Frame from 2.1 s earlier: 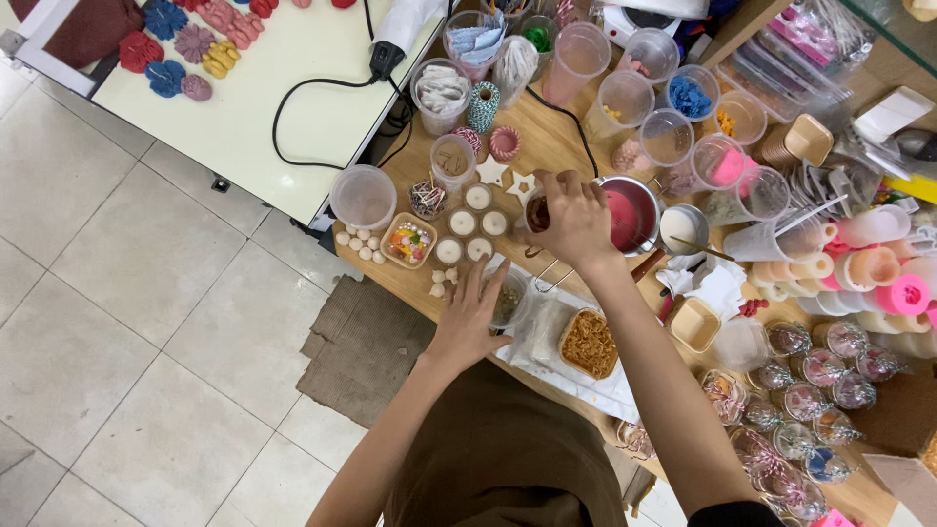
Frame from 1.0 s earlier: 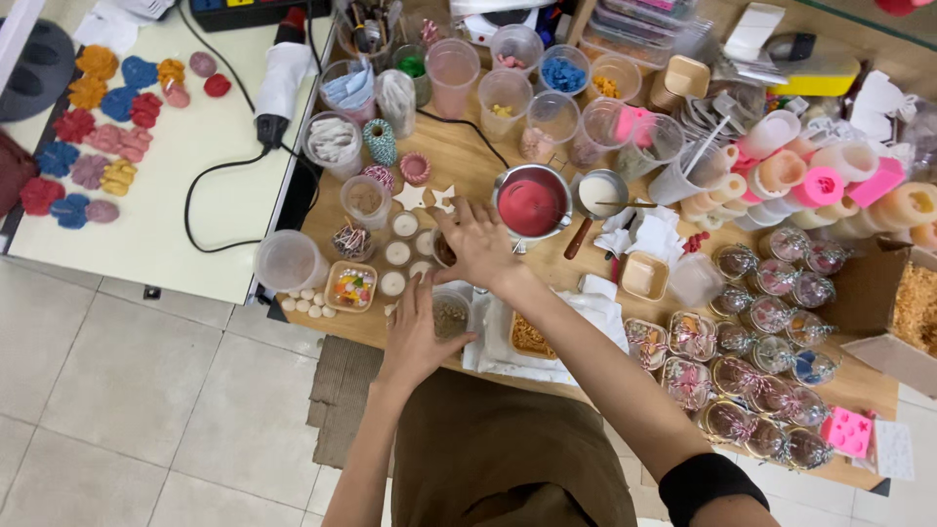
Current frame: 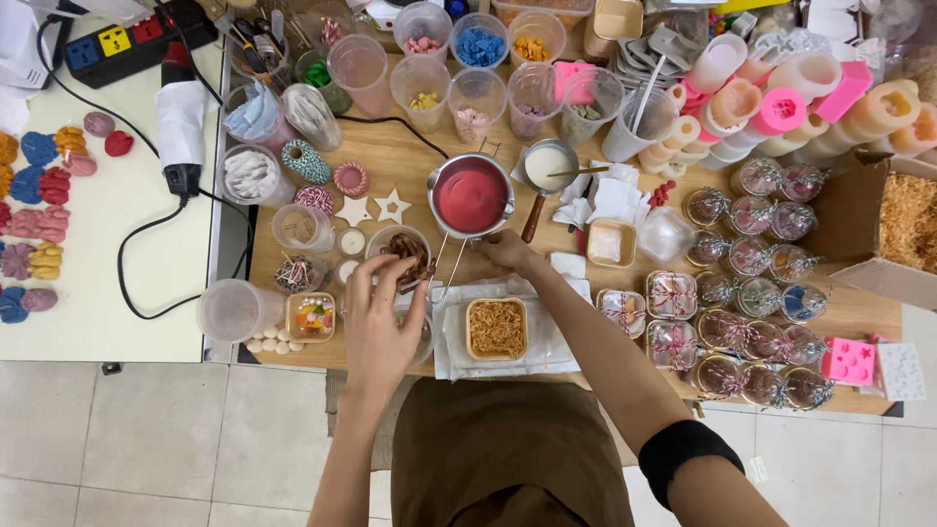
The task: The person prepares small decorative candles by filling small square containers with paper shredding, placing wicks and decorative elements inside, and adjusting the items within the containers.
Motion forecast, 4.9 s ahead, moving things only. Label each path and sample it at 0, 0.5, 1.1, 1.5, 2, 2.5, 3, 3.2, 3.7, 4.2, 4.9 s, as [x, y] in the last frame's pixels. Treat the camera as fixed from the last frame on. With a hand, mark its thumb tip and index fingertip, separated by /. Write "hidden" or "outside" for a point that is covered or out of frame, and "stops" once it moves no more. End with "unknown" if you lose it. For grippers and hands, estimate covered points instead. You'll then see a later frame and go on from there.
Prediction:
steel melting pot of red wax: [470, 195] [470, 195] [470, 195] [480, 198] [485, 189] [473, 165] [443, 138] [440, 142] [437, 146] [456, 153] [586, 187]
small wooden-handled saucepan of white wax: [549, 167] [549, 167] [549, 167] [549, 167] [558, 167] [558, 156] [547, 175] [523, 170] [472, 201] stops
left hand: [424, 287]/[411, 260] [433, 297]/[418, 267] [471, 297]/[462, 276] [476, 265]/[470, 257] [473, 243]/[469, 236] [464, 231]/[446, 221] [435, 224]/[421, 223] [433, 227]/[419, 227] [431, 231]/[417, 233] [448, 238]/[432, 238] [573, 237]/[562, 231]
right hand: [473, 243]/[480, 253] [476, 243]/[478, 253] [490, 243]/[498, 252] [516, 248]/[524, 253] [556, 215]/[558, 221] [575, 214]/[567, 225] [562, 222]/[565, 223] [543, 222]/[539, 230] [499, 248]/[494, 257] [532, 231]/[532, 238] [637, 255]/[632, 252]

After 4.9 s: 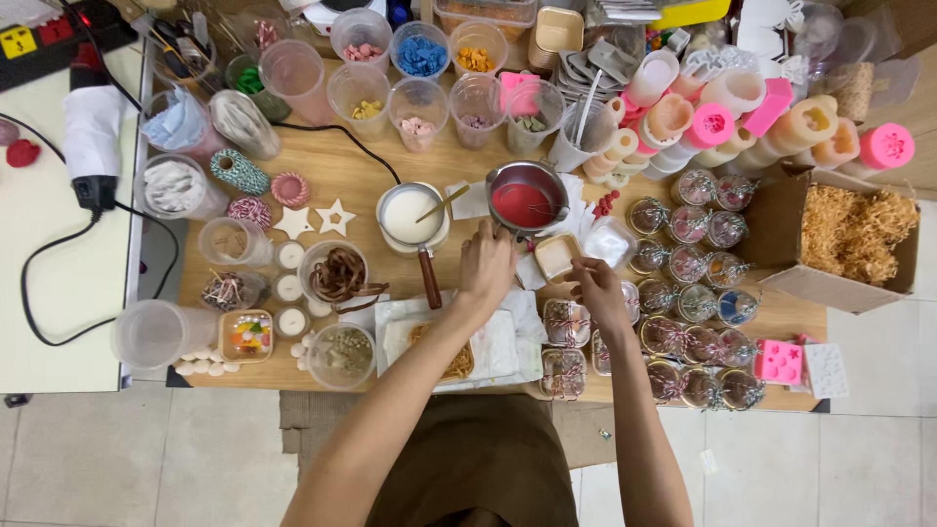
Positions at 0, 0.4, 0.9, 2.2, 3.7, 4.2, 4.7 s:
steel melting pot of red wax: [526, 198] [503, 193] [500, 189] [506, 198] stops
left hand: [514, 248]/[503, 241] [498, 241]/[493, 231] [503, 236]/[484, 226] [401, 409]/[395, 391] [177, 351]/[145, 338] outside outside
right hand: [578, 266]/[574, 262] [571, 264]/[567, 260] [565, 272]/[562, 266] [470, 382]/[470, 362] [394, 382]/[386, 365] [370, 342]/[366, 326] unknown

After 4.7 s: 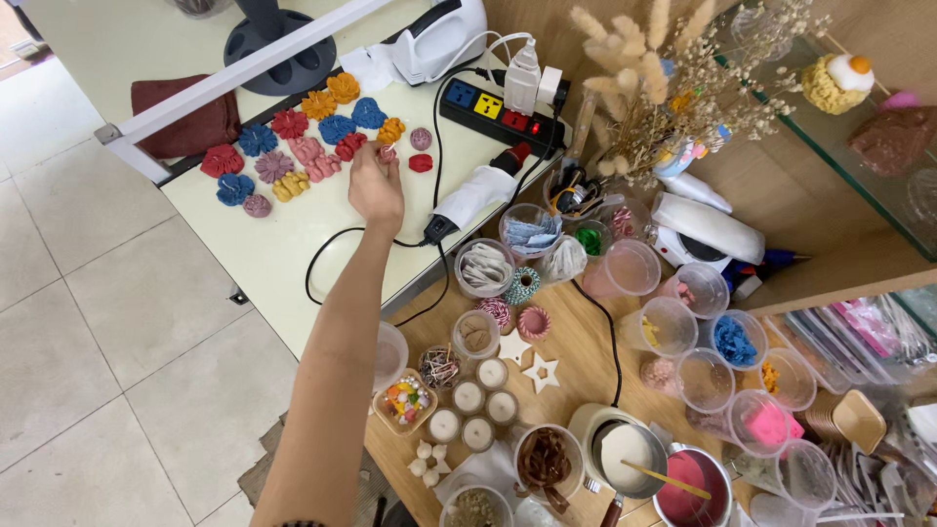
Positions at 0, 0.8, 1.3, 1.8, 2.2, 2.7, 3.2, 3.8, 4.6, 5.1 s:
small pink candle with wick: [387, 154] outside outside outside outside outside outside outside outside outside
left hand: [396, 162]/[381, 147] outside outside outside outside outside outside outside outside outside

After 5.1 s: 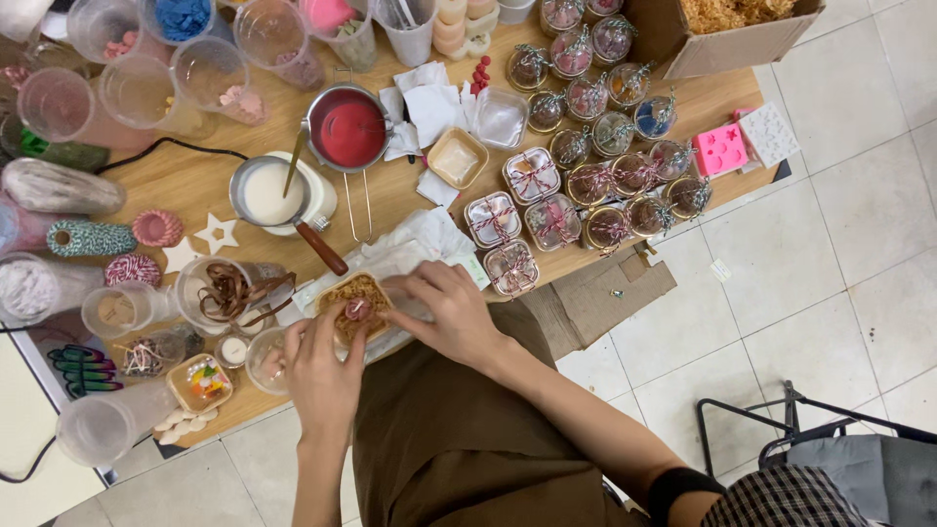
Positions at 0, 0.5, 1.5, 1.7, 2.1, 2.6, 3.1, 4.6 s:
square gift tub with shreds and decorations: [511, 268] [517, 275] [445, 293] [417, 294] [370, 313] [382, 299] [370, 305] [312, 353]
clear square plastic lid: [511, 266] [517, 274] [445, 291] [417, 292] [370, 312] [382, 297] [369, 304] [310, 353]
red and white twine tie: [511, 268] [516, 276] [456, 295] [430, 297] [393, 314] [401, 291] [395, 293] hidden
left hand: [362, 331]/[342, 306] [391, 346]/[330, 280] [379, 364]/[304, 300] [380, 366]/[302, 305] [393, 356]/[329, 291] [403, 333]/[360, 269] [399, 331]/[365, 268] [328, 405]/[237, 349]
right hand: [392, 315]/[396, 284] [530, 292]/[546, 276] [486, 303]/[482, 290] [460, 303]/[459, 288] [434, 312]/[432, 301] [432, 309]/[444, 279] [428, 308]/[437, 288] [354, 374]/[290, 317]

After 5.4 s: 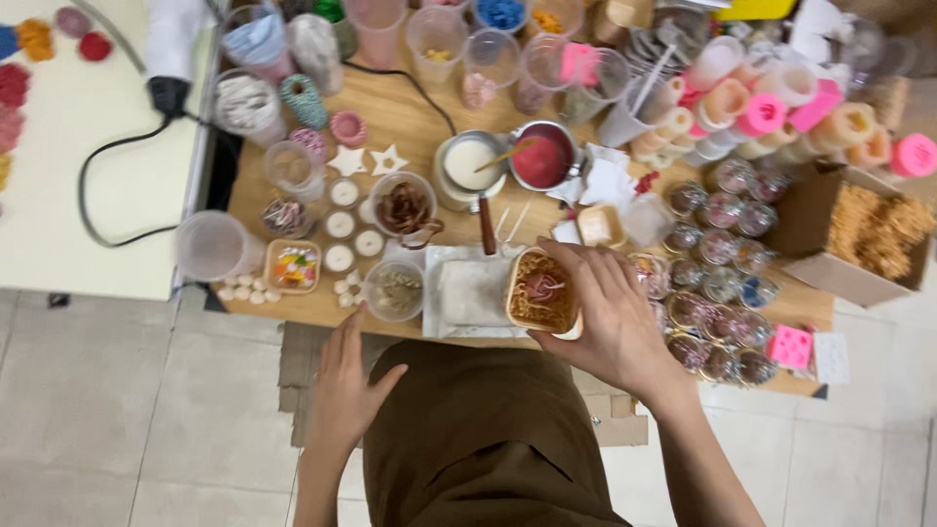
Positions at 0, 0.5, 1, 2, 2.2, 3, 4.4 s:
square tub of paper shreds: [542, 291] [641, 364] [430, 298] [389, 291] stops
small pink candle with wick: [540, 285] [643, 361] [430, 291] [390, 289] stops
square gift tub with shreds and decorations: [542, 302] [542, 302] [542, 302] [536, 296] [554, 296] [564, 299] [506, 315]
clear square plastic lid: [542, 301] [542, 301] [542, 301] [536, 295] [554, 295] [567, 297] [509, 313]
red and white twine tie: hidden [557, 297] [557, 297] [545, 280] [568, 291] [581, 297] [557, 273]
left hand: [405, 365]/[362, 303] [440, 358]/[414, 296] [391, 367]/[356, 321] [449, 332]/[440, 303] [534, 311]/[536, 285] [538, 305]/[536, 297] [507, 355]/[495, 273]
right hand: [540, 333]/[550, 242] [624, 393]/[668, 315] [440, 339]/[415, 261] [540, 291]/[542, 274] [568, 308]/[584, 286] [602, 322]/[602, 309] [561, 287]/[561, 241]

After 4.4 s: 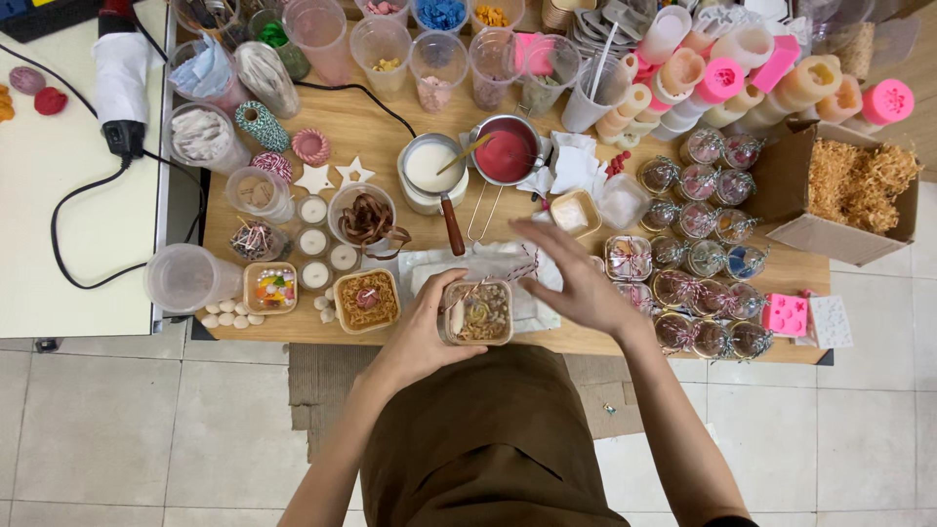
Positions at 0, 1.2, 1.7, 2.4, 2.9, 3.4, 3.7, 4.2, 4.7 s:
square gift tub with shreds and decorations: [477, 312] [484, 312] [467, 299] [470, 297] [453, 292] [455, 297] [441, 294] stops
clear square plastic lid: [477, 310] [484, 311] [467, 298] [472, 295] [547, 273] [515, 291] [504, 285] stops
red and white twine tie: [523, 265] [562, 223] [540, 244] stops
left hand: [483, 352]/[464, 271] [487, 351]/[470, 276] [471, 329]/[437, 254] [469, 328]/[438, 255] [443, 326]/[427, 259] [457, 331]/[423, 255] [260, 208]/[257, 201] [266, 185]/[259, 180] [336, 243]/[339, 235]
right hand: [529, 279]/[523, 233] [600, 214]/[606, 214] [471, 248]/[485, 256] [481, 275]/[495, 277] [542, 311]/[558, 307] [527, 323]/[542, 312] [549, 292]/[558, 291] [562, 276]/[569, 276] [519, 279]/[513, 260]

